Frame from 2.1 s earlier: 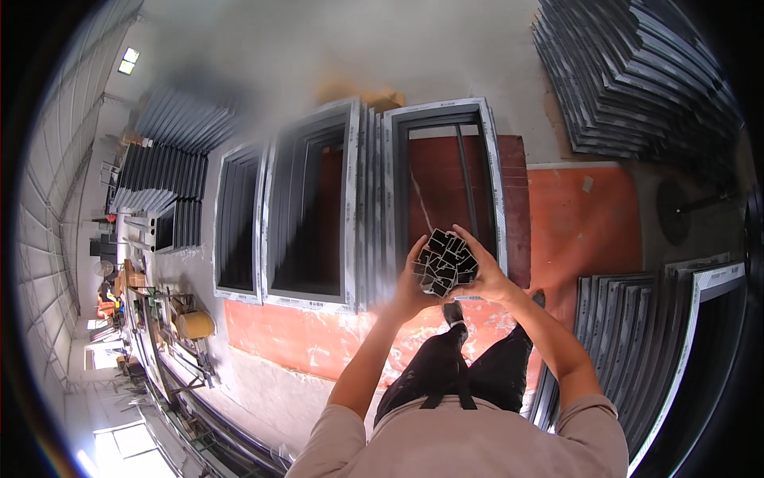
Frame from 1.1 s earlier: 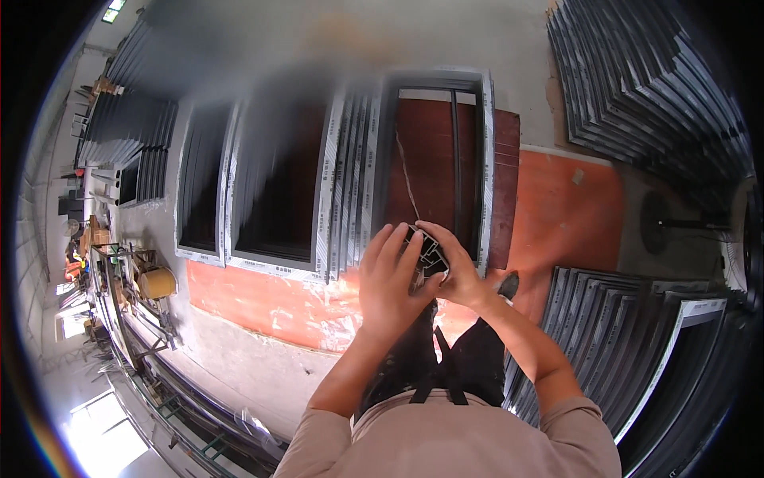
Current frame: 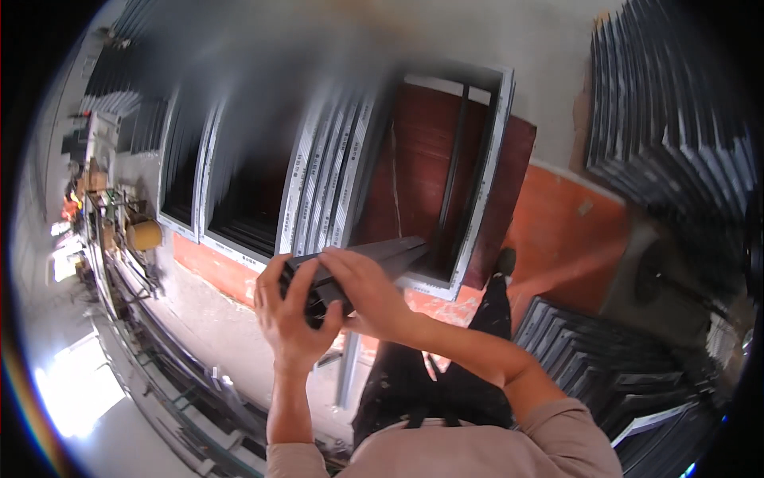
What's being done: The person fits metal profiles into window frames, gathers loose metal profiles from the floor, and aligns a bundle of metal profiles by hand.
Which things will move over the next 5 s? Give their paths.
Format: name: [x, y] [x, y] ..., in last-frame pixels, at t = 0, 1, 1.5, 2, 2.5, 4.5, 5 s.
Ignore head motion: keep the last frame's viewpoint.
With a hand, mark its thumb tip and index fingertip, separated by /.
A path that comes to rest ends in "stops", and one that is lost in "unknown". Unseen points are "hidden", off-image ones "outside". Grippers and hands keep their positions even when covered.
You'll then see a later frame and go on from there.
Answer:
bundle of dark metal profiles: [358, 265] [363, 270] [348, 265] [342, 267] [337, 268] [350, 295] [354, 329]
dark metal profile strip: [452, 167] [449, 191] [449, 195] [482, 204] [452, 217] [479, 197] [483, 201]
left hand: [331, 302]/[312, 263] [270, 363]/[235, 326] [255, 352]/[232, 321] [263, 351]/[237, 322] [258, 361]/[232, 330] [228, 385]/[199, 344] [170, 438]/[167, 428]
right hand: [333, 314]/[325, 255] [438, 218]/[438, 217] [436, 225]/[438, 224] [488, 237]/[487, 234] [454, 255]/[441, 246] [474, 233]/[472, 223] [477, 230]/[477, 225]

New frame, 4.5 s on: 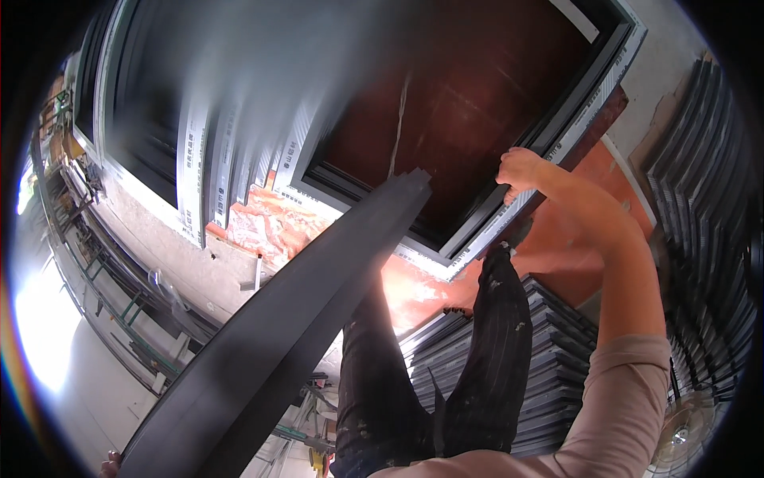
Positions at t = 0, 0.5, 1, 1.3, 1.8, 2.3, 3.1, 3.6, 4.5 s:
bundle of dark metal profiles: [304, 305] [306, 307] [304, 311] [305, 304] outside outside outside outside outside
right hand: [509, 203]/[508, 184] [511, 197]/[512, 187] [513, 201]/[505, 187] [515, 194]/[507, 176] [340, 450]/[312, 456] outside outside outside outside

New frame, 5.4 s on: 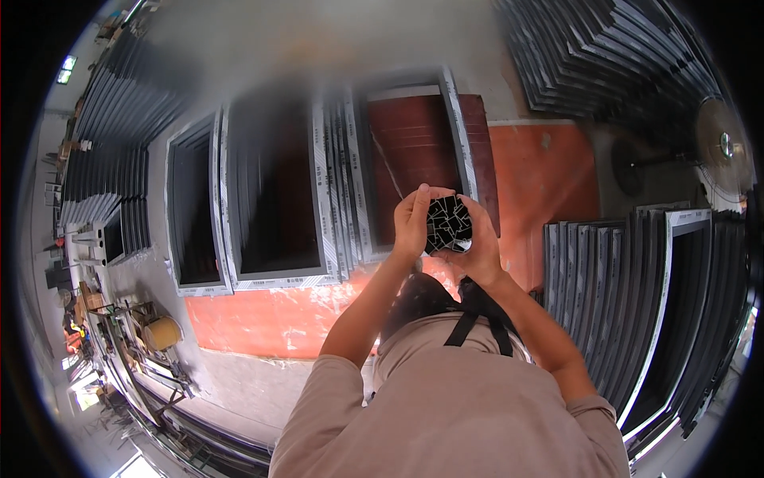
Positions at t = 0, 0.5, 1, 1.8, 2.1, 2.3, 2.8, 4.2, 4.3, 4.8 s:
bundle of dark metal profiles: [448, 223] [456, 218] [456, 220] [454, 217] [448, 216] [444, 215] [446, 208] [452, 212] [450, 212] [457, 213]
long dark metal profile: hidden hidden hidden hidden hidden hidden hidden [490, 194] [486, 204] [573, 201]
left hand: [423, 185]/[448, 195] [465, 228]/[457, 194] [458, 228]/[461, 194] [458, 224]/[458, 201] [453, 227]/[453, 200] [445, 230]/[450, 197] [442, 227]/[443, 195] [448, 233]/[448, 203] [447, 230]/[447, 200] [446, 224]/[451, 196]
right hand: [438, 254]/[462, 201] [438, 250]/[470, 195] [437, 250]/[466, 195] [435, 245]/[468, 192] [430, 245]/[464, 190] [426, 243]/[462, 190] [468, 219]/[467, 183] [498, 206]/[480, 187] [493, 219]/[479, 192] [610, 211]/[602, 191]

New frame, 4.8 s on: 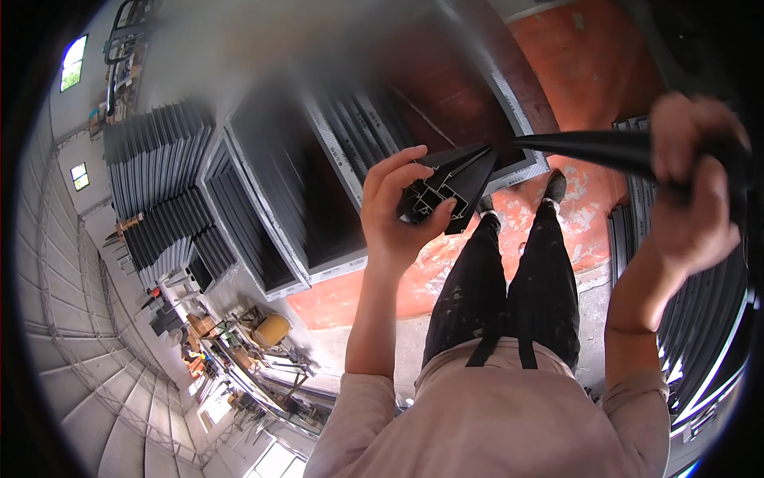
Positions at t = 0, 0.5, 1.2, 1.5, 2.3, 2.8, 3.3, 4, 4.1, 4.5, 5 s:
bundle of dark metal profiles: [449, 186] [447, 191] [449, 188] [457, 187] [471, 181] [467, 176] [468, 168] [473, 155] [476, 153] [484, 150] [483, 154]
long dark metal profile: [615, 151] [479, 238] [481, 244] [500, 233] [493, 251] [600, 244] [692, 236] [643, 147] [643, 149] [656, 163] [667, 169]
short dark metal profile: hidden hidden hidden hidden [511, 210] hidden hidden hidden hidden [638, 180] [640, 181]
left hand: [443, 202]/[427, 172] [453, 200]/[433, 174] [448, 197]/[427, 168] [451, 196]/[432, 167] [456, 191]/[440, 161] [433, 183]/[413, 154] [433, 182]/[415, 151] [428, 184]/[416, 148] [431, 182]/[417, 147] [438, 179]/[423, 147] [435, 177]/[417, 143]
right hand: [690, 175]/[669, 119] [455, 235]/[470, 213] [458, 278]/[471, 261] [469, 254]/[489, 236] [474, 253]/[482, 237] [578, 237]/[584, 227] [715, 226]/[717, 214] [654, 134]/[661, 129] [651, 137]/[667, 136] [676, 158]/[698, 169] [674, 158]/[676, 157]

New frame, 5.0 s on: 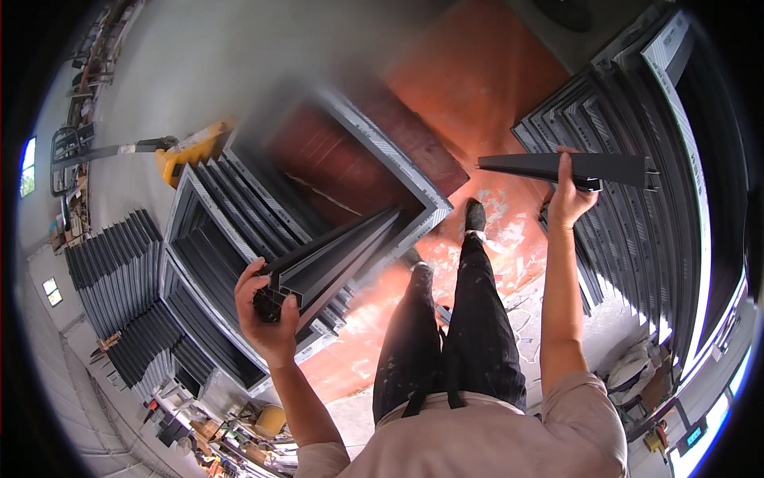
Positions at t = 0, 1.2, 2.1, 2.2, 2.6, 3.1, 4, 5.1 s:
bundle of dark metal profiles: [327, 262] [325, 262] [321, 261] [319, 265] [316, 269] [303, 297] [306, 316] [317, 313]
long dark metal profile: [563, 167] [502, 161] [494, 38] stops
short dark metal profile: [555, 179] [525, 172] [520, 88] stops
left hand: [291, 296]/[265, 277] [301, 294]/[271, 277] [318, 300]/[285, 286] [317, 300]/[284, 285] [312, 280]/[284, 265] [320, 299]/[293, 284] [253, 290]/[300, 276] [267, 299]/[307, 280]
right hand: [564, 155]/[566, 153] [500, 172]/[501, 154] [437, 243]/[430, 228] [435, 253]/[428, 237] [404, 285]/[393, 251] [330, 331]/[302, 281] [342, 326]/[311, 288] [349, 322]/[323, 276]

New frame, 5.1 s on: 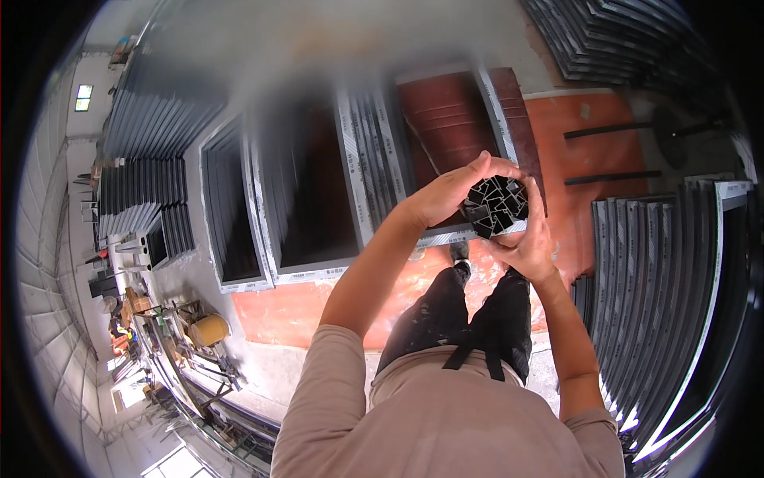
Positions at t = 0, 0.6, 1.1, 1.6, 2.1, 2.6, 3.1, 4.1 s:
bundle of dark metal profiles: [495, 204] [498, 197] [503, 194] [505, 192] [502, 187] [512, 187] [497, 187] [498, 179]
short dark metal profile: hidden hidden hidden hidden hidden [488, 251] [597, 258] [644, 114]
left hand: [489, 158]/[519, 171] [508, 212]/[515, 172] [509, 207]/[520, 173] [514, 214]/[522, 173] [511, 206]/[518, 169] [517, 209]/[528, 173] [498, 206]/[511, 171] [502, 219]/[515, 180]
right hand: [487, 237]/[530, 177] [484, 234]/[531, 174] [485, 233]/[536, 169] [487, 232]/[537, 168] [492, 249]/[504, 227] [453, 279]/[466, 263] [541, 340]/[568, 315] [523, 242]/[524, 179]

